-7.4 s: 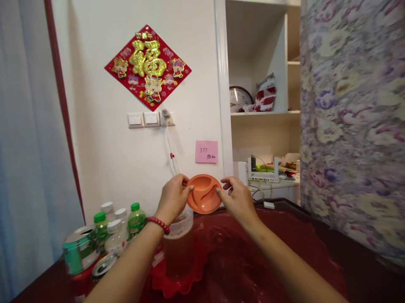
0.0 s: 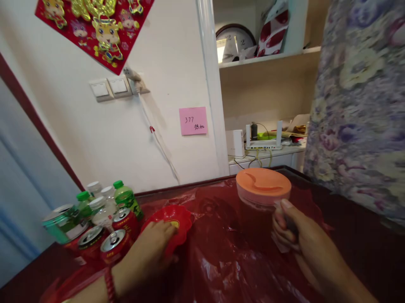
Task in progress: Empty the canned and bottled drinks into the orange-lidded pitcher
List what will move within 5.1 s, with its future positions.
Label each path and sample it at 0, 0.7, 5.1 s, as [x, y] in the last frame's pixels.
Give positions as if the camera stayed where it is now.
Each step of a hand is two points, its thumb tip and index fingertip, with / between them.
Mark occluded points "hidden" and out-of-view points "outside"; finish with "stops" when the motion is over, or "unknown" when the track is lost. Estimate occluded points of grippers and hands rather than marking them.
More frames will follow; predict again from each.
orange pitcher lid: [263, 183] [262, 183] [254, 187]
clear plastic pitcher: [261, 221] [260, 216] [252, 222]
red scalloped plastic dish: [168, 227] [197, 219] [176, 229]
red drink can: [117, 251] [117, 251] [94, 250]
left hand: [175, 249]/[179, 234] [200, 249]/[196, 252] [137, 248]/[134, 225]

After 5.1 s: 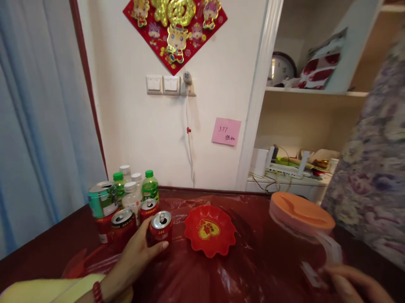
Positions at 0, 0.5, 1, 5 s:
orange pitcher lid: [301, 211] [301, 211] [301, 211] [251, 197]
clear plastic pitcher: [292, 246] [292, 246] [292, 246] [258, 233]
red drink can: [161, 231] [151, 241] [151, 241] [206, 215]
left hand: [168, 239]/[160, 215] [152, 244]/[139, 210] [211, 162]/[212, 203] [208, 225]/[205, 204]

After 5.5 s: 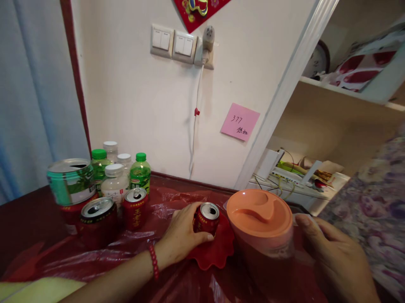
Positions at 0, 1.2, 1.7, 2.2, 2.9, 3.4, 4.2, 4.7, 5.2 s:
orange pitcher lid: [259, 214] [253, 219] [252, 219] [252, 219] [250, 219] stops
clear plastic pitcher: [263, 255] [260, 260] [259, 260] [259, 260] [257, 260] stops
left hand: [209, 235]/[207, 206] [212, 246]/[208, 211] [212, 246]/[208, 211] [212, 246]/[208, 211] [212, 245]/[208, 211] stops
right hand: [295, 214]/[294, 229] [283, 221]/[284, 229] [283, 221]/[283, 227] [282, 221]/[282, 226] [281, 220]/[281, 228] [282, 220]/[281, 226] [279, 220]/[281, 227] [279, 220]/[281, 228] [280, 218]/[281, 232]

